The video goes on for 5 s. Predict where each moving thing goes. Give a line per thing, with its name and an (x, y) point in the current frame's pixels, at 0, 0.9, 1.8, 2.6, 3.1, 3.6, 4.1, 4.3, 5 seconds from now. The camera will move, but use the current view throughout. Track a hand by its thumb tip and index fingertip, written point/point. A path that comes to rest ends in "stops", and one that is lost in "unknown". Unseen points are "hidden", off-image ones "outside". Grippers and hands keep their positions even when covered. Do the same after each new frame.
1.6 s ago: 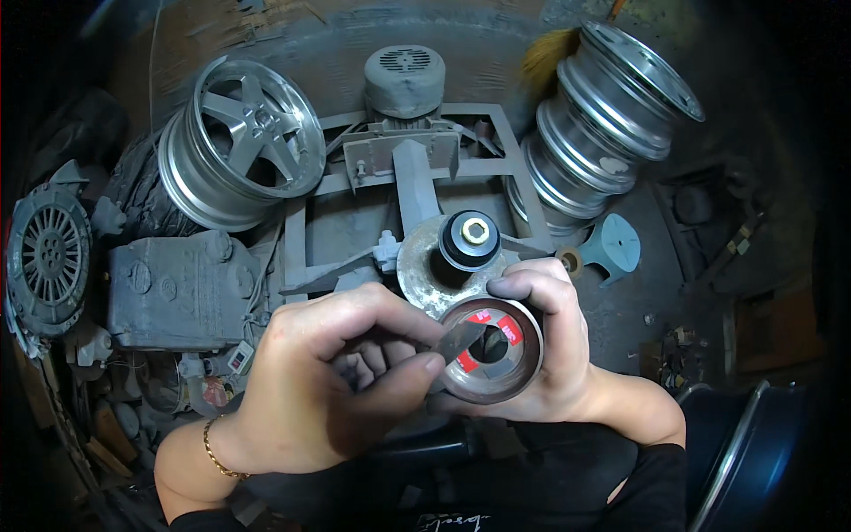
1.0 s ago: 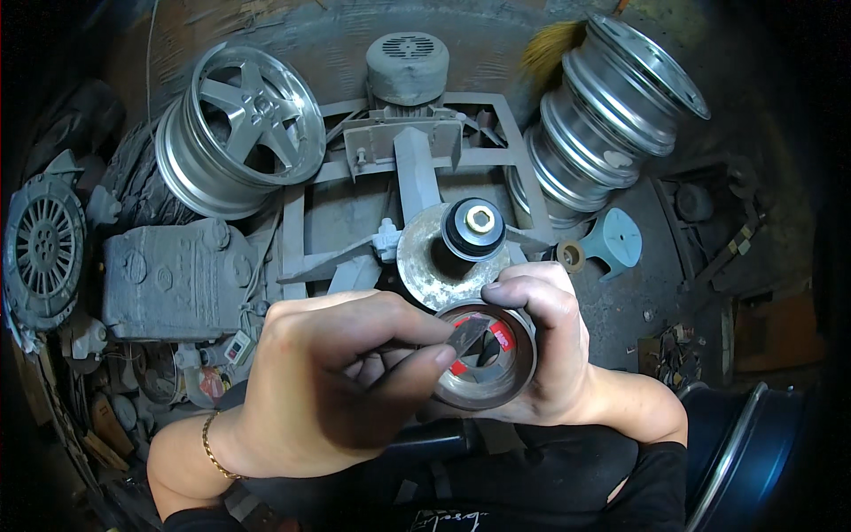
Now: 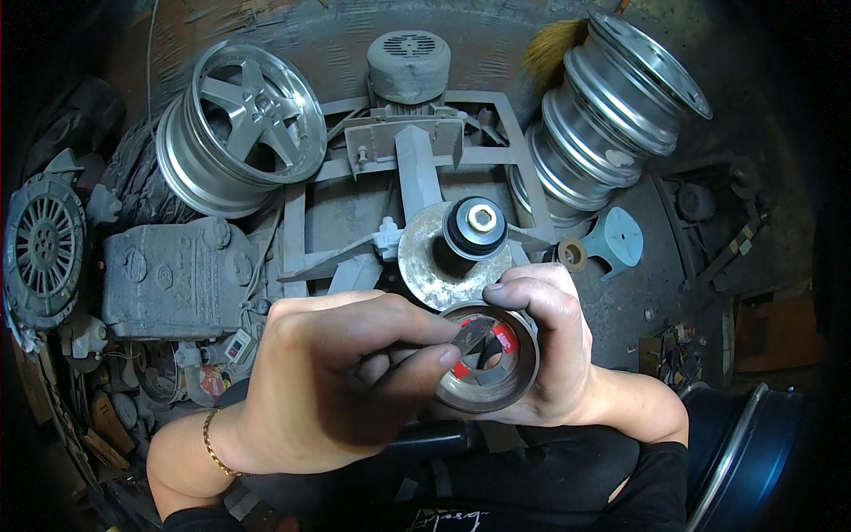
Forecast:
round metal wheel cap with red tape: (484, 356) (484, 359) (483, 357) (489, 352) (489, 353) (485, 351) (486, 349) (482, 348) (493, 319)
flat metal blade: (460, 344) (460, 346) (460, 345) (460, 346) (463, 345) (460, 343) (461, 342) (458, 340) (418, 307)
left hand: (444, 358)/(442, 335) (446, 358)/(444, 336) (443, 357)/(444, 333) (450, 360)/(449, 338) (457, 363)/(451, 334) (456, 355)/(452, 330) (455, 353)/(447, 331) (452, 354)/(445, 332) (386, 329)/(382, 281)
right hand: (445, 376)/(499, 287) (444, 374)/(500, 289) (445, 368)/(496, 286) (447, 374)/(507, 283) (447, 373)/(504, 280) (447, 366)/(503, 281) (448, 365)/(503, 280) (447, 363)/(499, 281) (455, 381)/(510, 248)

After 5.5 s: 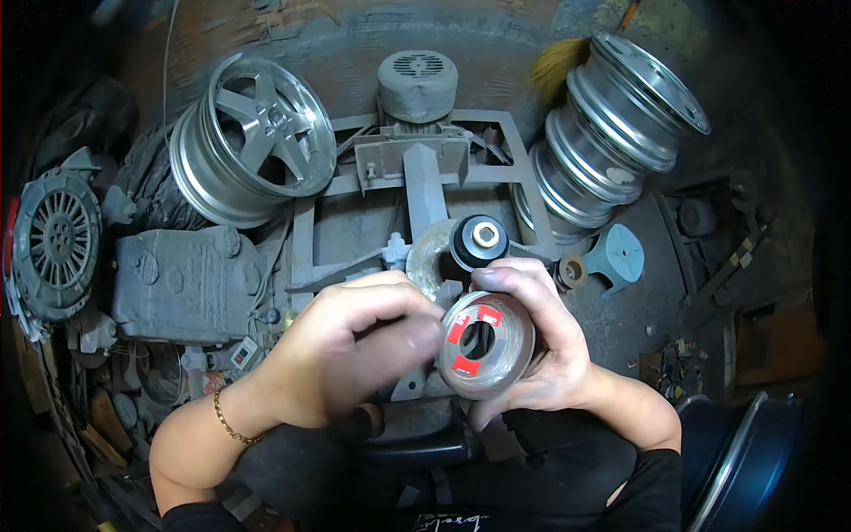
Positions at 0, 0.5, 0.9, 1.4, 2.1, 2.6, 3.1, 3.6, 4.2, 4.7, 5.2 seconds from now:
round metal wheel cap with red tape: (484, 343) (470, 319) (468, 322) (466, 322) (463, 324) stops
left hand: (436, 352)/(440, 337) (447, 343)/(436, 335) (458, 370)/(447, 351) (457, 372)/(445, 351) (456, 372)/(443, 349) (461, 371)/(442, 351) (450, 363)/(436, 345) (459, 363)/(436, 348) stops
right hand: (469, 428)/(475, 274) (496, 329)/(504, 306) (493, 325)/(499, 307) (492, 326)/(504, 303) (485, 332)/(495, 311) (487, 328)/(494, 309) (490, 321)/(495, 299) (486, 323)/(495, 301) (480, 321)/(491, 302) (479, 325)/(489, 307) (489, 326)/(497, 306)

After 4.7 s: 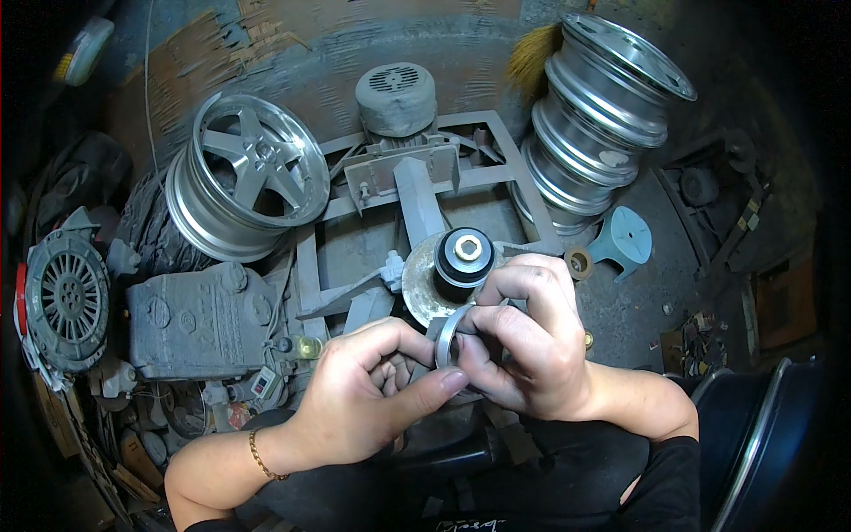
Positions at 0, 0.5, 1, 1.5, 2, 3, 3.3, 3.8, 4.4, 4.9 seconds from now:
round metal wheel cap with red tape: (449, 336) (449, 336) (452, 340) (450, 339) (451, 338) (451, 342) (450, 341) (449, 335) (447, 330) (447, 370)
flat metal blade: (433, 331) (431, 329) (438, 332) (436, 331) (436, 332) (436, 336) (434, 336) (432, 329) (416, 362) (388, 394)
left hand: (458, 380)/(435, 371) (453, 379)/(432, 368) (462, 382)/(437, 375) (460, 385)/(436, 374) (453, 385)/(436, 369) (458, 392)/(435, 374) (462, 389)/(436, 372) (451, 385)/(436, 367) (448, 371)/(433, 362) (391, 366)/(396, 367)
right hand: (471, 339)/(476, 321) (479, 340)/(482, 320) (481, 345)/(482, 324) (474, 344)/(481, 321) (475, 336)/(482, 320) (475, 349)/(476, 323) (473, 344)/(476, 321) (473, 333)/(475, 314) (475, 330)/(476, 311) (454, 361)/(449, 336)

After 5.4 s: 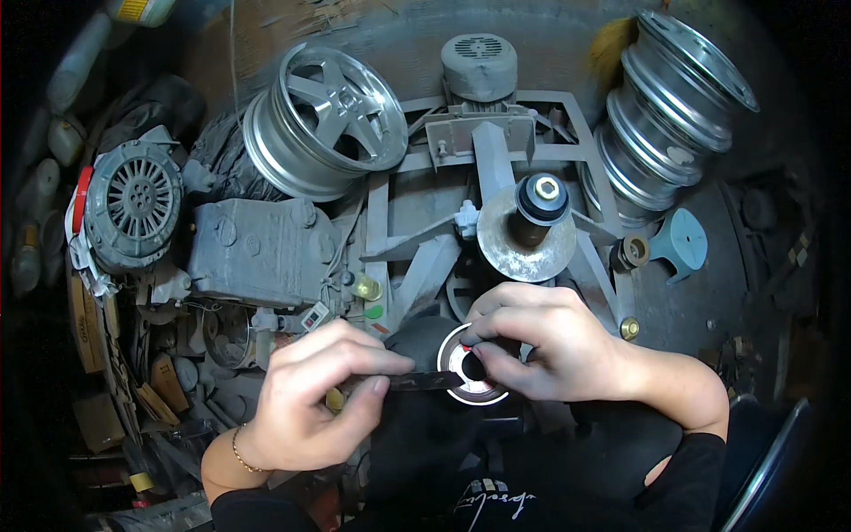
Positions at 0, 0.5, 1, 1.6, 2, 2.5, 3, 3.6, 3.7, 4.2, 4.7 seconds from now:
round metal wheel cap with red tape: (472, 364) (468, 379) (468, 382) (466, 383) stops
flat metal blade: (415, 382) (435, 396) (437, 387) (444, 387) stops
left hand: (378, 381)/(402, 360) (400, 419)/(427, 418) (414, 422)/(427, 413) (415, 435)/(446, 411) (439, 438)/(440, 424) (413, 447)/(444, 420) (425, 435)/(434, 424) (436, 435)/(434, 422) (435, 434)/(436, 419) (429, 439)/(435, 419) (411, 446)/(443, 422)
right hand: (485, 356)/(481, 338) (482, 368)/(477, 354) (481, 371)/(468, 357) (475, 373)/(484, 356) (477, 370)/(486, 351) (474, 377)/(479, 359) (471, 387)/(475, 362) (472, 378)/(476, 355) (476, 377)/(481, 355) (481, 379)/(473, 359) (469, 372)/(479, 353)

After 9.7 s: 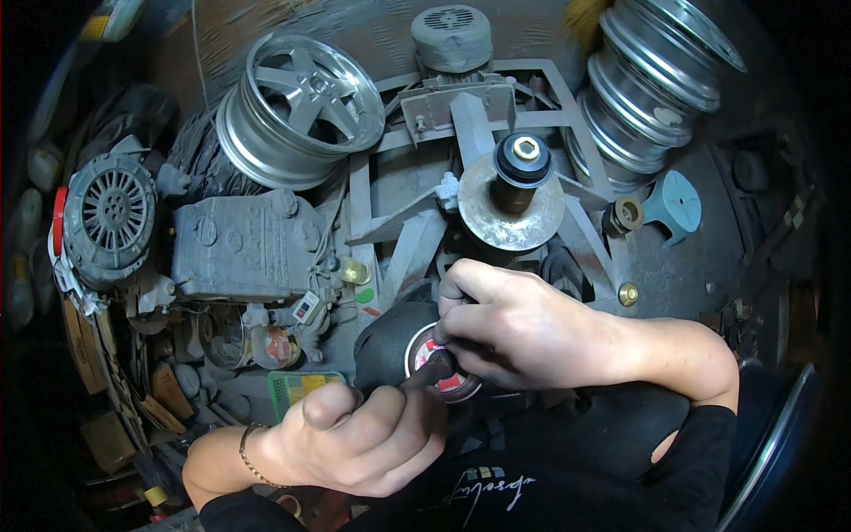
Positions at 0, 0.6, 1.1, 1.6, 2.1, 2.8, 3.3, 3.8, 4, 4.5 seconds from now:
left hand: (401, 424)/(422, 407) (391, 413)/(422, 395) (402, 411)/(413, 403) (393, 419)/(418, 402) (402, 425)/(412, 412) (408, 421)/(416, 412) (400, 420)/(421, 407) (414, 413)/(407, 409) (413, 413)/(407, 409) (395, 417)/(418, 403)
right hand: (459, 359)/(466, 339) (457, 360)/(456, 338) (448, 359)/(449, 342) (450, 357)/(455, 346) (449, 358)/(449, 350) (451, 358)/(451, 345) (450, 363)/(451, 335) (462, 357)/(466, 337) (454, 363)/(460, 340) (456, 355)/(459, 334)

